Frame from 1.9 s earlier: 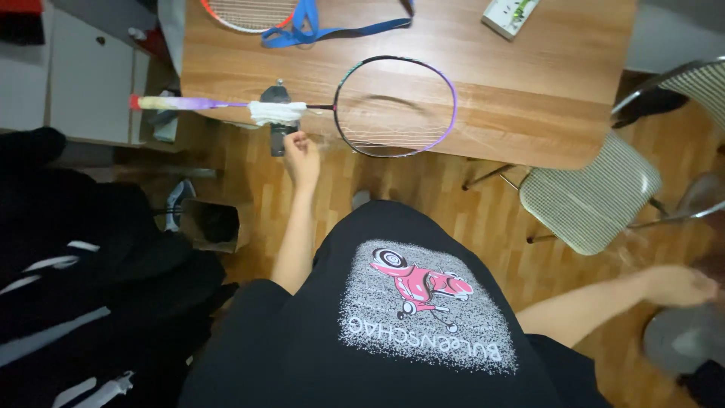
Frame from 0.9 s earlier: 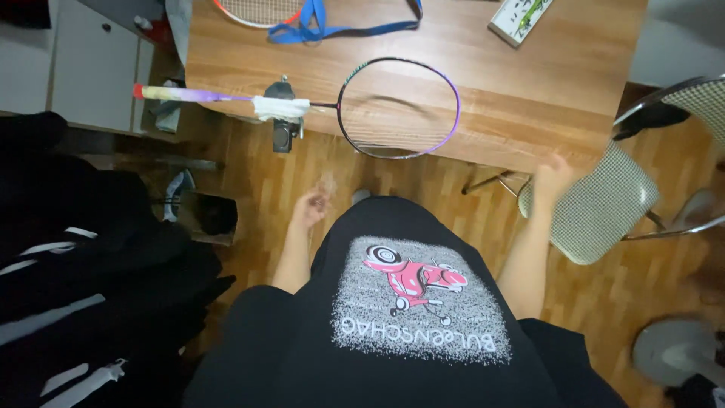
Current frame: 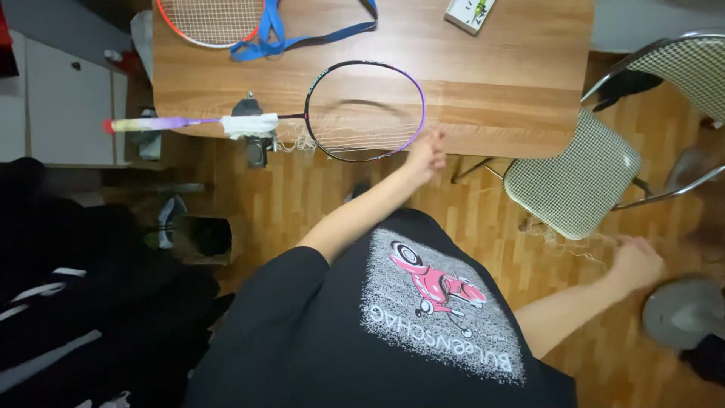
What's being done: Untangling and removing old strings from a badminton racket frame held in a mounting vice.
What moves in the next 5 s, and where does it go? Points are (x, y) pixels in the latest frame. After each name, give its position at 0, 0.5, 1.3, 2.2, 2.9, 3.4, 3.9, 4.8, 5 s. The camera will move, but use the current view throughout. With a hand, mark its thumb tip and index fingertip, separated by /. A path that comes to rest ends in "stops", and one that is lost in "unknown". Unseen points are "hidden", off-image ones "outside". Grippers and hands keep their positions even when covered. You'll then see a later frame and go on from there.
white racket string: (436, 153) (423, 139) (373, 151) (378, 143) (372, 143) (334, 153) (361, 152) (315, 150) (371, 146)
left hand: (445, 141)/(453, 143) (431, 171)/(434, 171) (454, 179)/(461, 173) (305, 143)/(274, 129) (277, 250)/(284, 252) (316, 178)/(325, 179) (293, 163)/(291, 159) (305, 158)/(293, 164) (310, 145)/(287, 138)
right hand: (634, 245)/(633, 238) (430, 135)/(422, 142) (604, 189)/(600, 177) (592, 165)/(589, 170) (680, 203)/(685, 214) (468, 147)/(460, 130) (597, 170)/(612, 168) (507, 136)/(500, 118) (436, 125)/(423, 127)

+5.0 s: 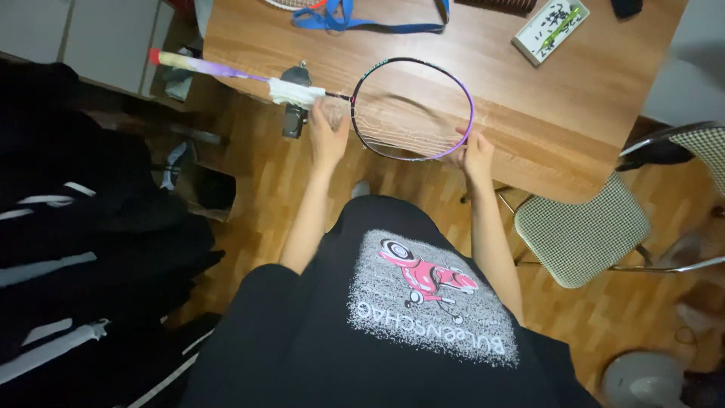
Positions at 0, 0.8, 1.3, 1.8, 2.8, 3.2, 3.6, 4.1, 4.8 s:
white racket string: (402, 136) (405, 144) (402, 141) (465, 171) (448, 154) (398, 141) (389, 138) (329, 118) (342, 121)
left hand: (347, 115)/(326, 101) (302, 210)/(308, 206) (411, 187)/(407, 202) (488, 242)/(481, 237) (448, 178)/(450, 176) (350, 126)/(344, 115) (327, 116)/(322, 103) (250, 126)/(250, 121) (336, 115)/(337, 110)
right hand: (475, 131)/(461, 131) (579, 179)/(573, 179) (722, 327)/(722, 320) (545, 225)/(539, 215) (470, 154)/(458, 152) (472, 152)/(464, 162) (478, 149)/(466, 155) (499, 139)/(490, 145) (426, 162)/(413, 143)

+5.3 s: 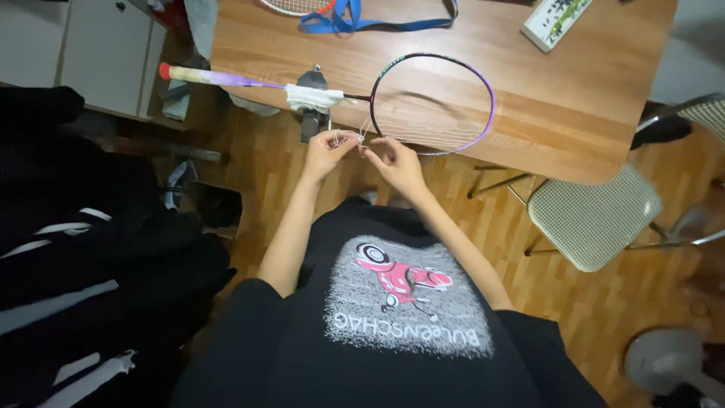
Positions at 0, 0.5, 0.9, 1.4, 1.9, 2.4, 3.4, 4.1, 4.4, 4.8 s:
white racket string: (360, 138) (343, 149) (345, 150) (316, 166) (319, 138) (355, 138) (441, 142) (444, 138) (439, 139) (436, 138)
left hand: (353, 145)/(355, 143) (348, 156)/(346, 151) (309, 154)/(312, 160) (223, 129)/(226, 128) (265, 158)/(270, 163) (318, 159)/(311, 168) (482, 159)/(489, 169) (371, 115)/(367, 110) (377, 116)/(379, 119) (373, 115)/(376, 119)
right hand: (367, 155)/(370, 149) (355, 152)/(354, 152) (378, 149)/(371, 149) (397, 171)/(396, 181) (429, 180)/(425, 182) (496, 142)/(487, 156) (599, 180)/(590, 190) (559, 191)/(549, 198) (553, 196)/(559, 199) (528, 199)/(531, 204)

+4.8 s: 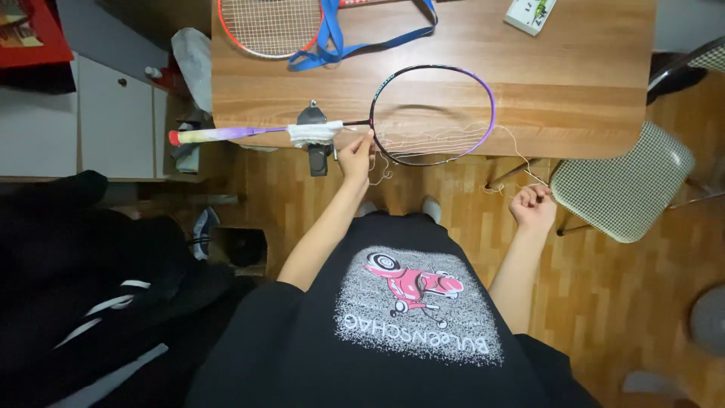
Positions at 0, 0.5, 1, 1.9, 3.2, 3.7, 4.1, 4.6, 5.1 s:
white racket string: (436, 143) (433, 144) (435, 144) (442, 145) (551, 194) (541, 209) (541, 165) (508, 141) (514, 142)
left hand: (369, 135)/(372, 137) (369, 134)/(371, 137) (357, 141)/(363, 150) (362, 134)/(364, 134) (521, 146)/(523, 147) (578, 277)/(584, 283) (506, 129)/(516, 131) (540, 146)/(534, 141) (521, 135)/(516, 138)
right hand: (544, 184)/(548, 190) (534, 181)/(541, 184) (582, 185)/(589, 194) (612, 158)/(629, 155) outside (573, 183)/(561, 184) (588, 173)/(584, 183) (528, 154)/(520, 156) (538, 141)/(542, 140)

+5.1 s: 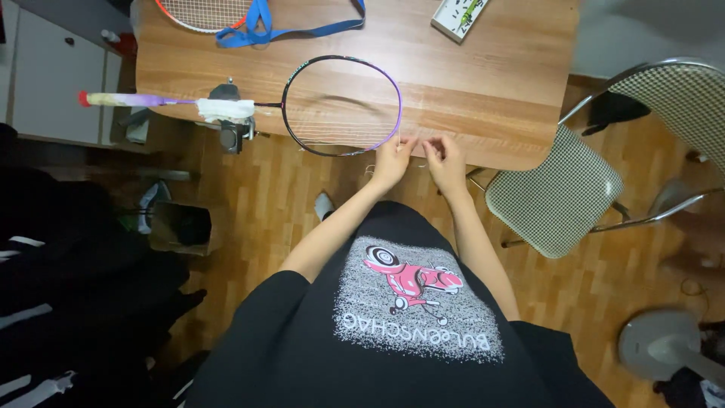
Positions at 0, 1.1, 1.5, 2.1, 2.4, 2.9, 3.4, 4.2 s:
white racket string: (406, 145) (375, 151) (377, 150) (368, 144) (361, 141) (371, 136) stops
left hand: (414, 139)/(413, 142) (398, 143)/(402, 141) (399, 143)/(403, 143) (397, 145)/(400, 142) (396, 148)/(405, 149) (404, 149)/(414, 162) stops
right hand: (423, 146)/(428, 145) (409, 132)/(408, 131) (406, 132)/(404, 131) (395, 123)/(388, 113) (385, 104)/(390, 100) (297, 117)/(299, 115) (294, 120)/(299, 119) (291, 121)/(297, 120)

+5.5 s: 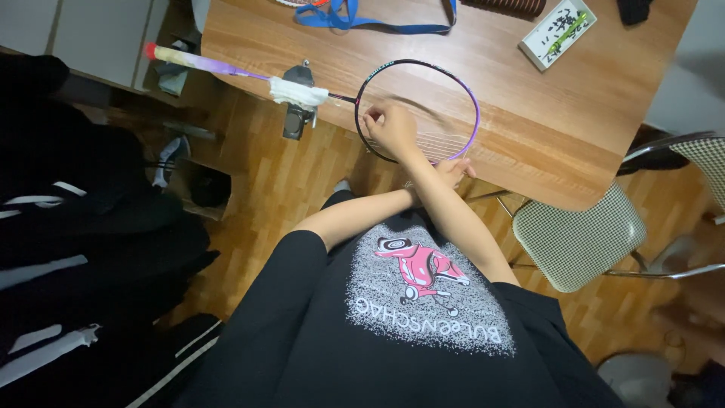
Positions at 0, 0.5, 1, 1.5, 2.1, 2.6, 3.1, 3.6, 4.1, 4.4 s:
white racket string: (436, 144) (435, 144) (435, 146) (405, 146) (270, 146) (360, 147) (331, 131) (339, 126) (277, 116) (313, 130)
left hand: (468, 162)/(471, 176) (468, 164)/(469, 177) (374, 169)/(377, 170) (332, 117)/(334, 112) outside (262, 134)/(265, 136) (150, 145)/(147, 146) (323, 137)/(328, 151) (189, 119)/(198, 130) (202, 155)/(195, 162)
right hand: (366, 116)/(369, 116) (363, 116)/(366, 115) (369, 115)/(382, 104) (343, 119)/(347, 108) (282, 143)/(284, 140) (201, 205)/(200, 219) (289, 131)/(288, 135) (306, 155)/(302, 163) (332, 114)/(321, 109) (269, 169)/(258, 165)

